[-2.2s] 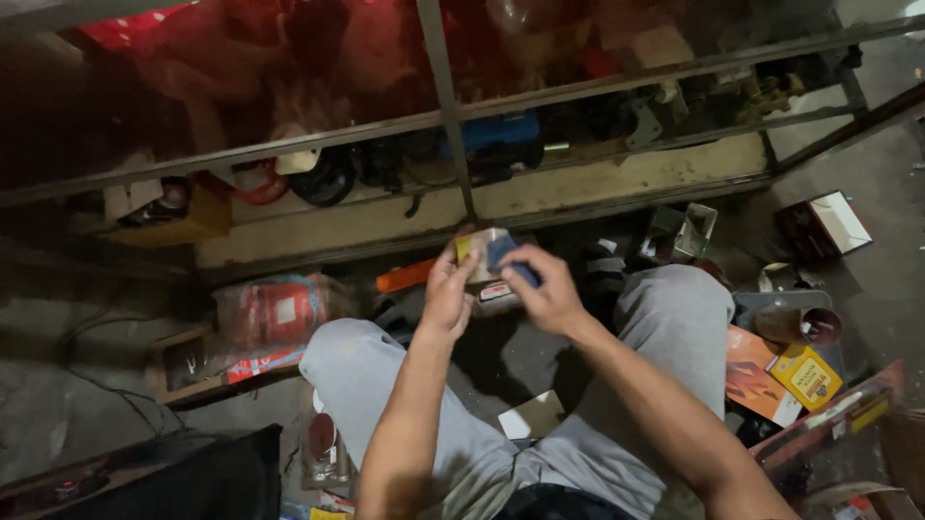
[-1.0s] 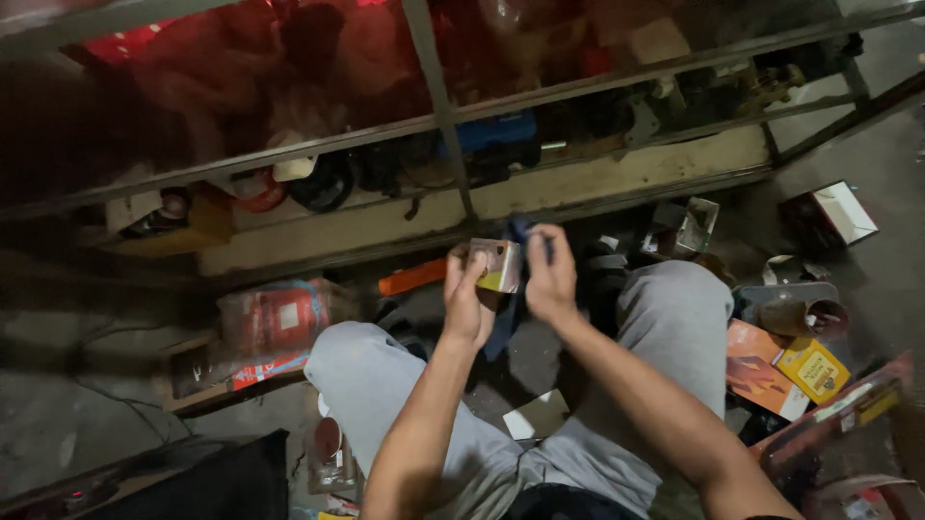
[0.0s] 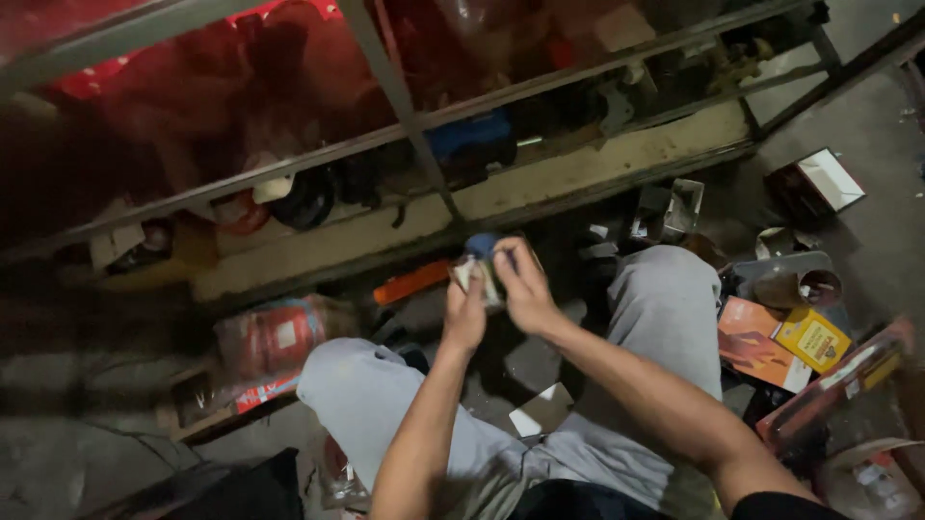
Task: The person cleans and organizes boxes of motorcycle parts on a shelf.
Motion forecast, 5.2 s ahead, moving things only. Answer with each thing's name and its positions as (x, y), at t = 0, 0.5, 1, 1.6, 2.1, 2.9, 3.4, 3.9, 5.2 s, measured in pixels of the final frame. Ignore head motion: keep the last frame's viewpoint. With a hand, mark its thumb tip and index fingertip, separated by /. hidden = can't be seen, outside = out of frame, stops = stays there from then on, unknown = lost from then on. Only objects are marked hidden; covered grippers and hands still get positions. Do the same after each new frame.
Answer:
small yellow and white parts box: (478, 280) (467, 264) (456, 272) (468, 262) (471, 266) (483, 264) (480, 270) (479, 272) (462, 258)
dark blue cloth: (487, 251) (508, 204) (519, 249) (486, 277) (505, 270) (523, 253) (511, 252) (517, 239) (476, 276)
left hand: (473, 267)/(484, 258) (451, 264)/(458, 245) (434, 264)/(454, 247) (467, 267)/(452, 247) (436, 258)/(455, 246) (454, 259)/(466, 251) (458, 277)/(477, 252) (483, 277)/(471, 262) (464, 265)/(453, 248)
right hand: (496, 259)/(492, 259) (510, 219)/(513, 210) (547, 212)/(537, 208) (480, 267)/(487, 234) (497, 257)/(485, 236) (514, 232)/(478, 236) (506, 247)/(501, 248) (517, 226)/(507, 241) (481, 263)/(478, 247)

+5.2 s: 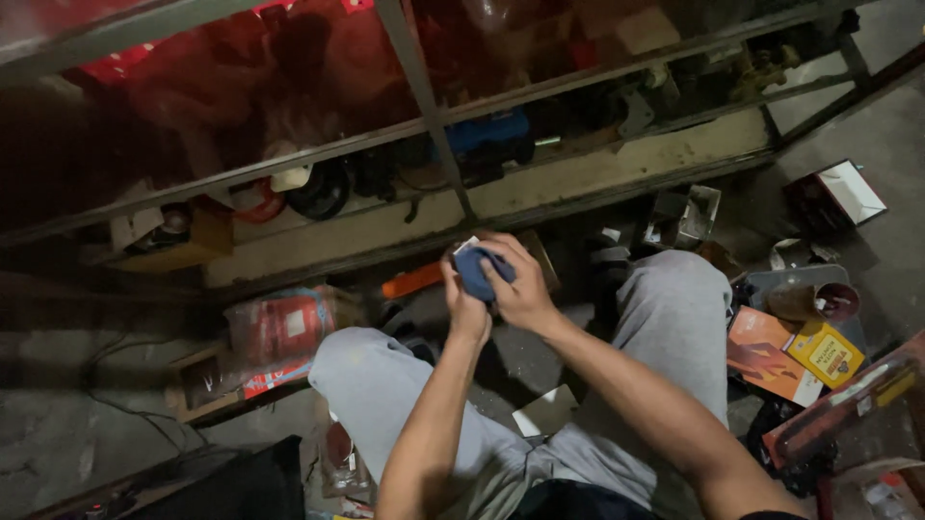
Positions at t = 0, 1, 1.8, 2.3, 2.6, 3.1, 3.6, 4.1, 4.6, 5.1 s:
small yellow and white parts box: (468, 253) (475, 275) (476, 262) (479, 259) (469, 263) (465, 254) (467, 254) (474, 268) (486, 261) (476, 267)
dark blue cloth: (481, 270) (495, 273) (502, 269) (502, 277) (500, 254) (496, 240) (500, 247) (500, 246) (516, 243) (503, 261)
left hand: (469, 260)/(460, 243) (494, 287)/(476, 239) (483, 280)/(471, 245) (486, 277)/(465, 234) (479, 268)/(469, 244) (469, 248)/(465, 236) (456, 252)/(462, 235) (451, 262)/(459, 232) (452, 249)/(471, 220) (451, 248)/(462, 240)
right hand: (487, 257)/(484, 241) (487, 265)/(486, 232) (496, 246)/(490, 240) (510, 230)/(486, 238) (504, 234)/(493, 236) (501, 220)/(494, 226) (498, 215)/(487, 222) (495, 236)/(491, 236) (503, 233)/(497, 229) (482, 255)/(479, 246)

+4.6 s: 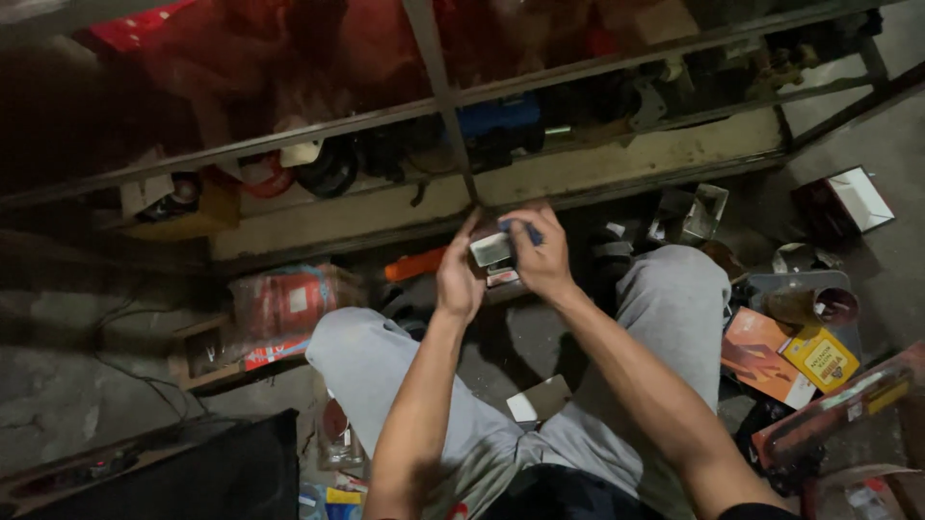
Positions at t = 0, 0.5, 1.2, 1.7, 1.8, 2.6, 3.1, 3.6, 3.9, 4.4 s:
small yellow and white parts box: (491, 250) (482, 256) (490, 266) (487, 255) (481, 261) (471, 270) (488, 266) (484, 246) (478, 246) (498, 280)
dark blue cloth: (522, 233) (508, 250) (515, 249) (520, 243) (516, 253) (502, 247) (511, 256) (518, 244) (523, 257) (520, 273)
left hand: (459, 235)/(479, 209) (457, 235)/(469, 228) (452, 242)/(473, 237) (456, 241)/(473, 235) (447, 241)/(472, 233) (440, 251)/(459, 241) (454, 229)/(484, 234) (439, 239)/(480, 224) (440, 240)/(463, 232) (477, 263)/(484, 251)
right hand: (510, 222)/(503, 218) (487, 242)/(485, 234) (495, 241)/(499, 231) (504, 234)/(498, 228) (496, 242)/(493, 232) (503, 257)/(498, 231) (511, 234)/(488, 230) (522, 218)/(518, 222) (517, 245)/(517, 240) (504, 240)/(503, 230)

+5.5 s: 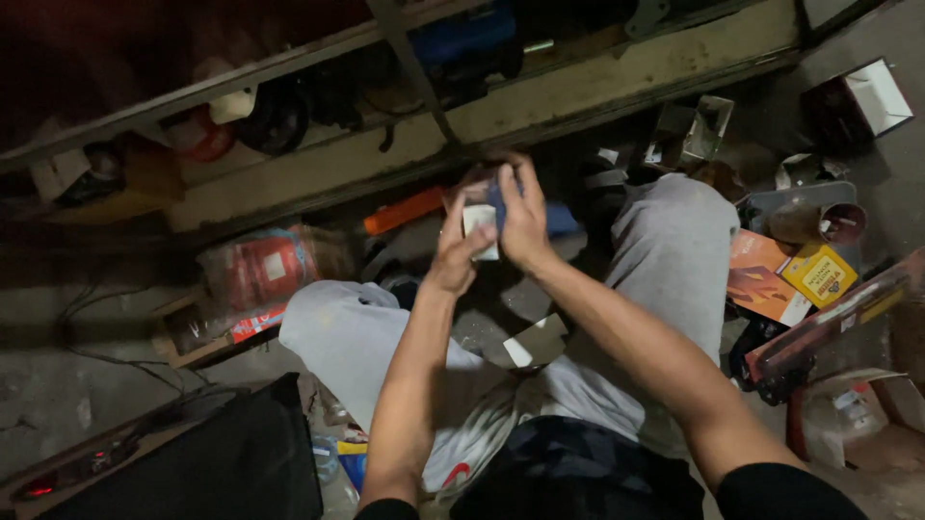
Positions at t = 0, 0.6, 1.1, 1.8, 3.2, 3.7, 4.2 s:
small yellow and white parts box: (480, 231) (460, 232) (465, 216) (491, 201) (484, 232) (491, 236) (511, 218)
dark blue cloth: (523, 211) (474, 208) (474, 214) (473, 222) (455, 211) (468, 219) (486, 240)
left hand: (472, 220)/(481, 186) (449, 226)/(470, 193) (436, 198)/(469, 196) (453, 215)/(468, 195) (446, 209)/(459, 199) (458, 208)/(467, 199) (475, 214)/(489, 210)
right hand: (500, 173)/(492, 156) (481, 175)/(498, 137) (473, 246)/(461, 182) (474, 228)/(490, 167) (489, 205)/(480, 204) (491, 210)/(480, 209) (528, 171)/(518, 164)

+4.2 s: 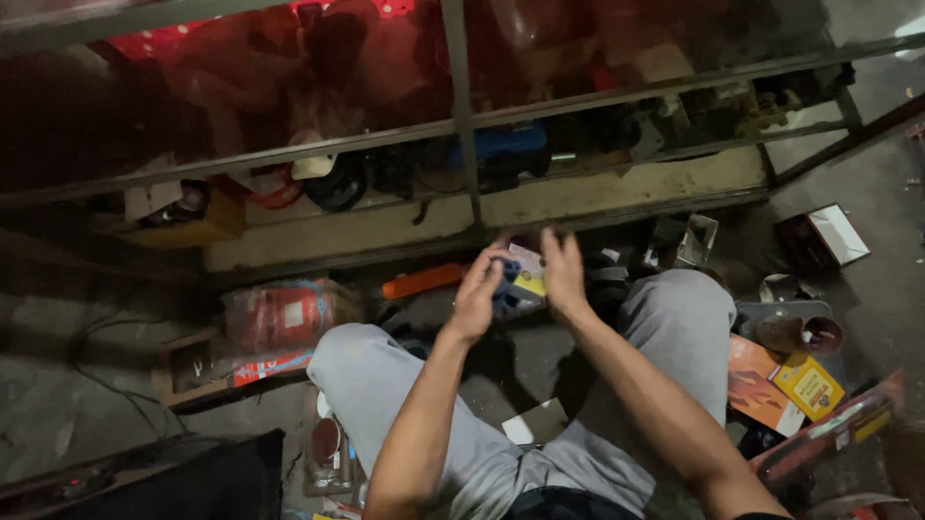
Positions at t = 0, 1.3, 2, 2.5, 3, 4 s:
small yellow and white parts box: (528, 272) (515, 273) (519, 280) (516, 283) (511, 281) (505, 284)
dark blue cloth: (506, 286) (489, 266) (501, 294) (499, 278) (481, 276) (480, 290)
left hand: (500, 262)/(511, 260) (479, 255)/(488, 253) (488, 263)/(498, 257) (481, 258)/(502, 246) (453, 255)/(481, 249) (468, 255)/(489, 244)
right hand: (548, 233)/(539, 226) (550, 239)/(531, 252) (518, 260)/(510, 256) (513, 264)/(508, 261) (505, 264)/(508, 255) (508, 311)/(496, 294)

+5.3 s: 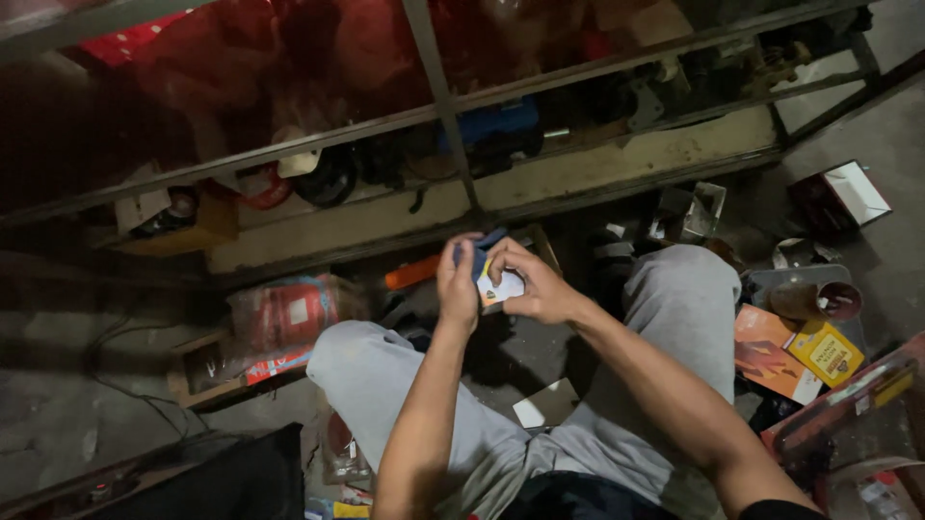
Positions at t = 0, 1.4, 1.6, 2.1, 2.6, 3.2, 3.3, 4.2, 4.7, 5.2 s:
small yellow and white parts box: (500, 280) (491, 251) (499, 257) (498, 270) (476, 264) (507, 247) (504, 251) (501, 252) (493, 241) (533, 213)
dark blue cloth: (478, 251) (467, 270) (457, 266) (458, 262) (461, 260) (481, 254) (479, 257) (478, 271) (462, 261) (486, 279)
left hand: (470, 242)/(481, 234) (446, 256)/(455, 249) (438, 245)/(447, 241) (438, 243)/(457, 233) (457, 247)/(493, 230) (469, 248)/(470, 230) (471, 248)/(472, 229) (478, 247)/(491, 234) (475, 246)/(472, 238) (460, 245)/(474, 244)
right hand: (505, 304)/(500, 280) (479, 277)/(493, 228) (495, 291)/(497, 228) (492, 310)/(488, 246) (474, 284)/(478, 228) (510, 236)/(506, 213) (511, 237)/(498, 220) (489, 278)/(502, 219) (500, 276)/(517, 213) (529, 245)/(558, 188)

